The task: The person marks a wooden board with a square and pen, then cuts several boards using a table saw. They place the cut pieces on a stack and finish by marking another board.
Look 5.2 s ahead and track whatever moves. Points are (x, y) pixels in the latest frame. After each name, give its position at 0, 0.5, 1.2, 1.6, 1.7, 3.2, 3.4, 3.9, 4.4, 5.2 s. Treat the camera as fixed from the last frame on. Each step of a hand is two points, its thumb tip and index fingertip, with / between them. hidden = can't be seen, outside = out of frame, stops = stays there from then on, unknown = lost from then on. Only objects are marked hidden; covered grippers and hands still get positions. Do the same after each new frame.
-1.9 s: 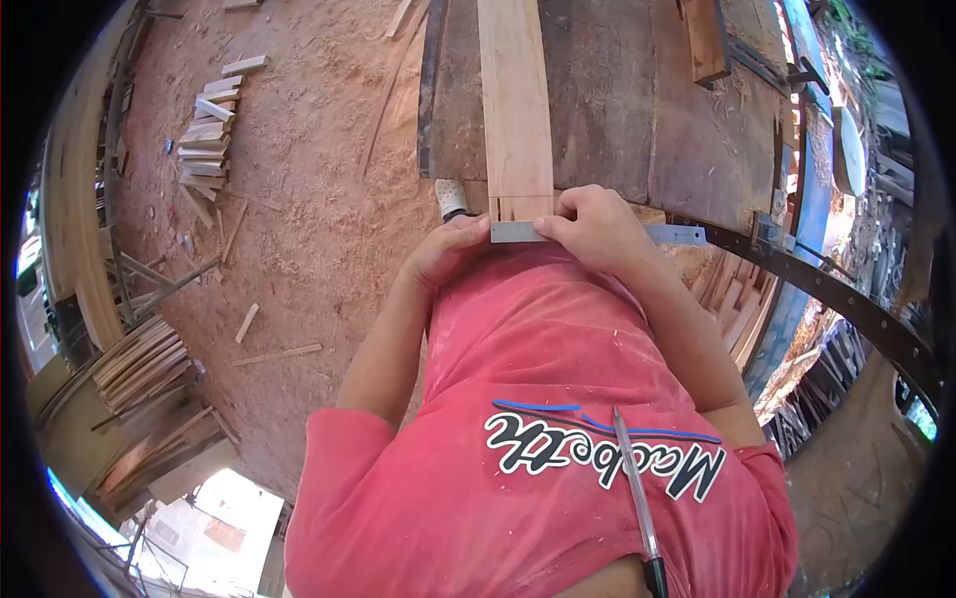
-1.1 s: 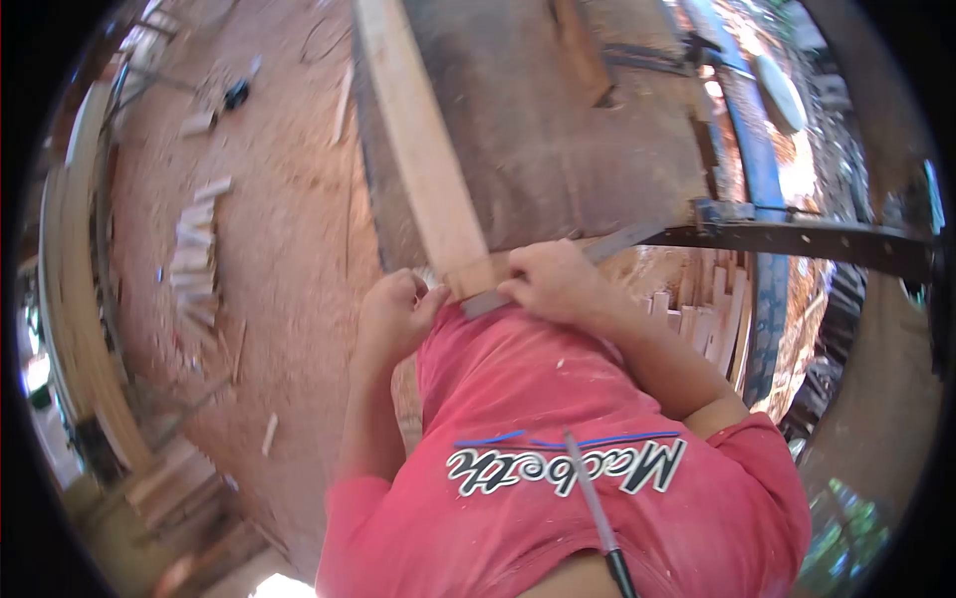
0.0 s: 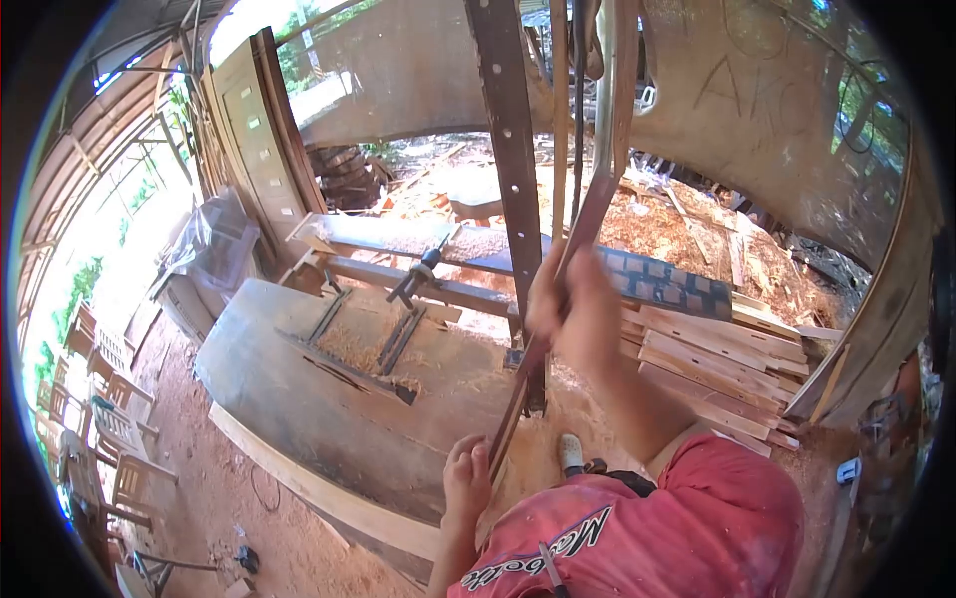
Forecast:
steel ruler: (587, 232) (563, 36) hidden hidden hidden hidden hidden hidden hidden hidden
dark metal clamp screw handle: (414, 278) (414, 278) (414, 278) (408, 285) (408, 284) (412, 285) (403, 285) (403, 290) (404, 288) (396, 289)
left hand: (478, 451)/(484, 451) (458, 507)/(451, 523) (390, 437)/(406, 447) (386, 383)/(404, 406) stops
right hand: (591, 246)/(548, 274) (562, 53)/(559, 68) (421, 333)/(427, 318) (397, 280)/(406, 286) (393, 277)/(401, 284) (405, 287)/(410, 293) (390, 279)/(396, 283) (394, 292)/(398, 290) (412, 291)/(407, 293) (398, 362)/(381, 337)

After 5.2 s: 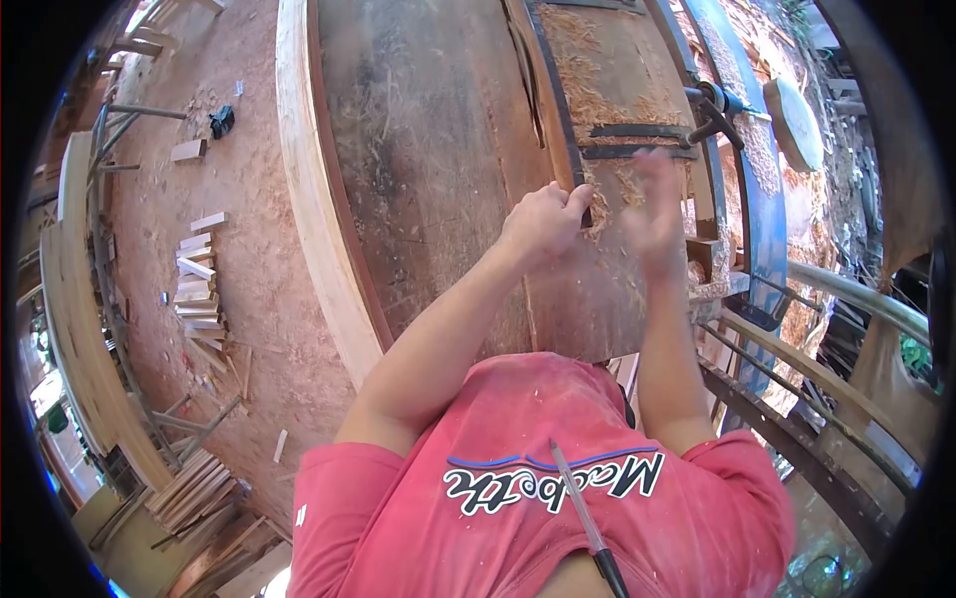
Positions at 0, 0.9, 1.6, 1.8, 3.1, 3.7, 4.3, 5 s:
long pale wooden board: (309, 157) (307, 166) (345, 150) (351, 139) (347, 150) stops
wood and metal saw fence: (548, 82) (551, 93) (553, 90) (555, 89) (555, 99) (548, 90) (543, 69) (514, 108)
left hand: (586, 192)/(565, 216) (352, 183)/(339, 191) (371, 183)/(346, 182) (411, 163)/(378, 170) (590, 207)/(565, 231) (594, 206)/(566, 232) (593, 200)/(567, 227) (294, 307)/(320, 298)
right hand: (632, 203)/(655, 152) (566, 224)/(583, 190) (565, 224)/(585, 189) (565, 224)/(583, 190) (566, 221)/(581, 192) (718, 113)/(726, 107) (702, 126)/(715, 115) (700, 94)/(699, 85)

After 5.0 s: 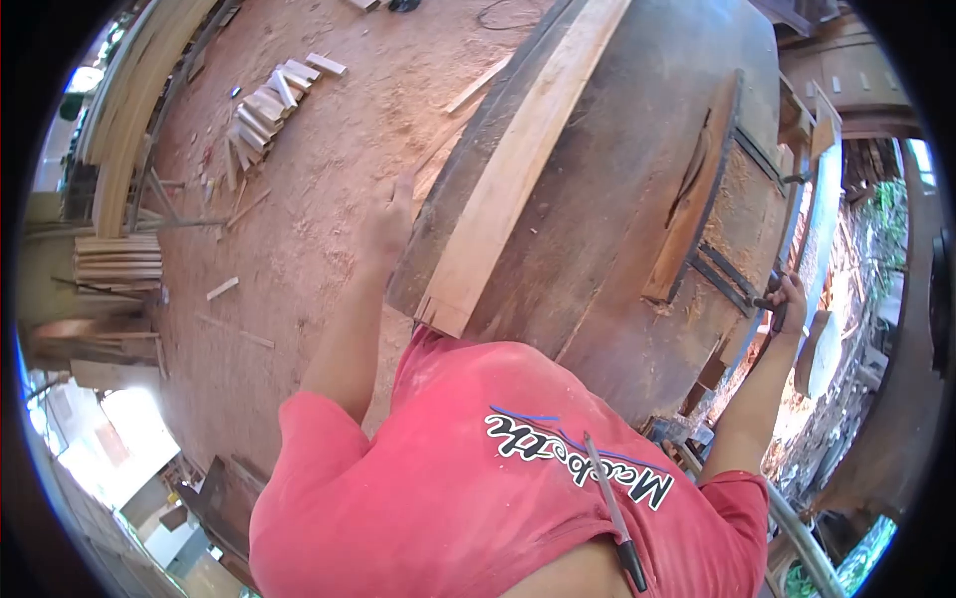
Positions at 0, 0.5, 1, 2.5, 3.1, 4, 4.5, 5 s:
long pale wooden board: (523, 157) (523, 157) (523, 157) (593, 239) (627, 402) (834, 393) (825, 256) (806, 190)
left hand: (413, 174)/(431, 188) (435, 199)/(430, 220) (434, 197)/(430, 216) (459, 220)/(469, 228) (626, 268)/(664, 297) (641, 256)/(650, 204) unknown
right hand: (784, 276)/(786, 270) (808, 292)/(801, 292) (771, 304)/(777, 292) (536, 450)/(558, 392) outside unknown

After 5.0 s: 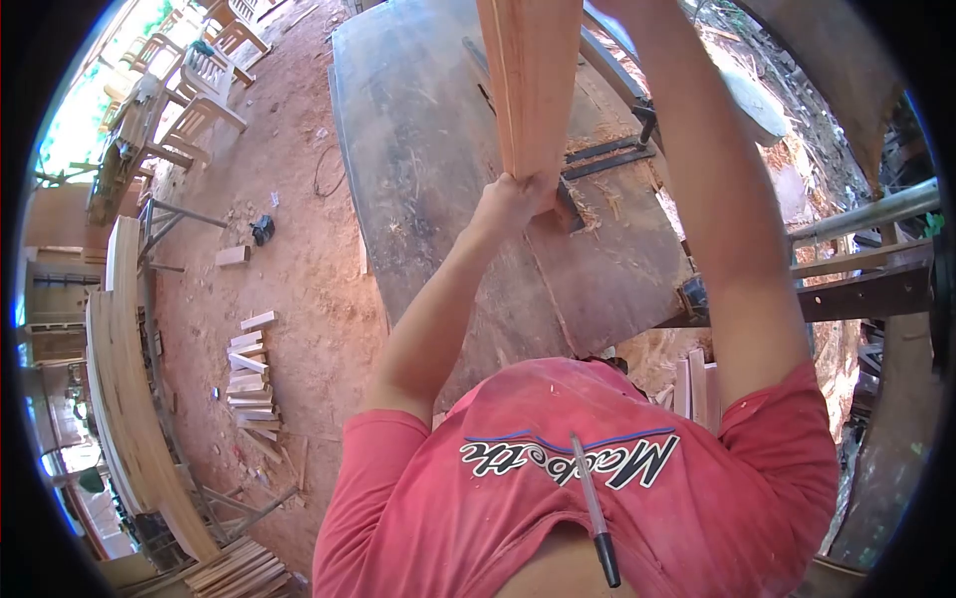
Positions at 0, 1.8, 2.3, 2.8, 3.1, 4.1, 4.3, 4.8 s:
long pale wooden board: (532, 52) hidden hidden (490, 50) (482, 24) (471, 4) (466, 1) outside

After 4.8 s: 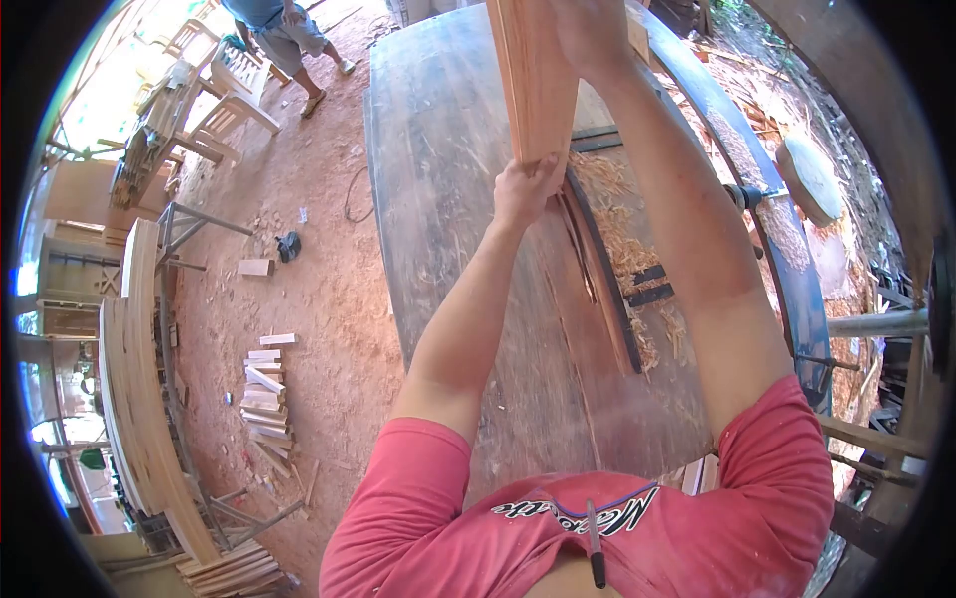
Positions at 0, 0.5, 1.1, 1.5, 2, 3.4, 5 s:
long pale wooden board: (535, 52) (511, 38) (335, 263) (433, 420) (455, 373) (498, 380) (452, 463)
left hand: (552, 156)/(544, 157) (521, 122)/(515, 119) (411, 448)/(423, 436) (430, 565)/(431, 565) (433, 463)/(448, 463) (501, 458)/(481, 457) (573, 570)/(560, 559)
right hand: outside outside (268, 308)/(311, 284) (415, 415)/(425, 406) (507, 521)/(498, 489) (557, 541)/(561, 523) (667, 580)/(663, 567)

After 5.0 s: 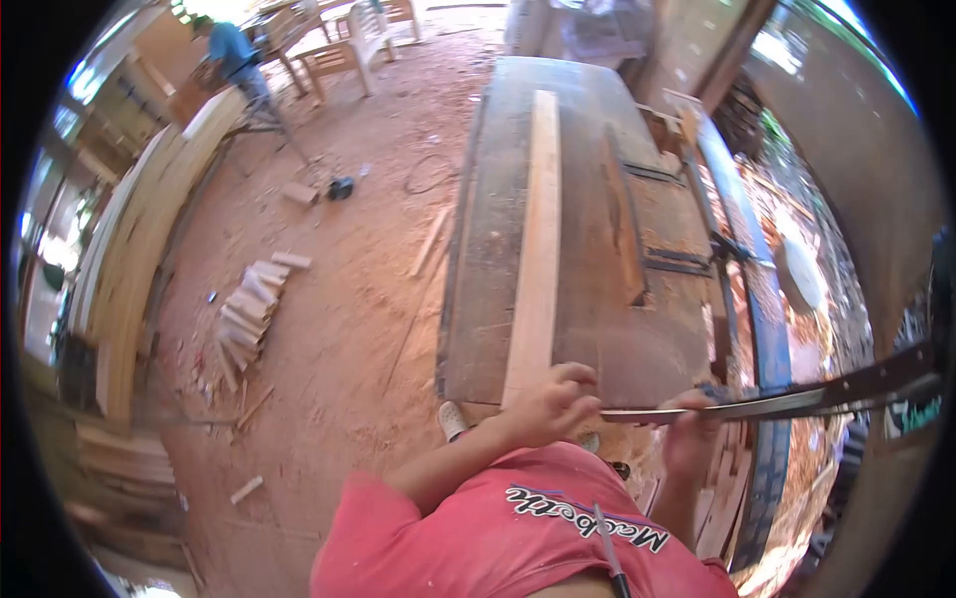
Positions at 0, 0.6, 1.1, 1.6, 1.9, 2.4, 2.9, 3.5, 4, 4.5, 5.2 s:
long pale wooden board: (539, 239) (539, 239) (546, 296) (546, 300) (544, 301) (544, 305) (543, 311) (542, 314) (543, 315) (544, 302) (514, 324)
steel ruler: (672, 414) (611, 440) (617, 411) (616, 402) (614, 401) (613, 398) (612, 409) (611, 410) (611, 408) (611, 391) (583, 433)
left hand: (599, 401)/(582, 400) (554, 449)/(539, 448) (535, 415)/(501, 402) (535, 396)/(503, 398) (537, 390)/(504, 394) (536, 390)/(505, 393) (535, 392)/(504, 397) (534, 393)/(502, 396) (533, 404)/(502, 399) (547, 397)/(518, 386) (475, 391)/(522, 400)
right hand: (690, 415)/(684, 402) (564, 441)/(556, 427) (573, 402)/(570, 396) (568, 394)/(566, 388) (567, 392)/(562, 389) (566, 393)/(561, 389) (564, 404)/(562, 403) (564, 403)/(560, 402) (564, 403)/(564, 402) (601, 378)/(596, 390) (560, 426)/(554, 422)

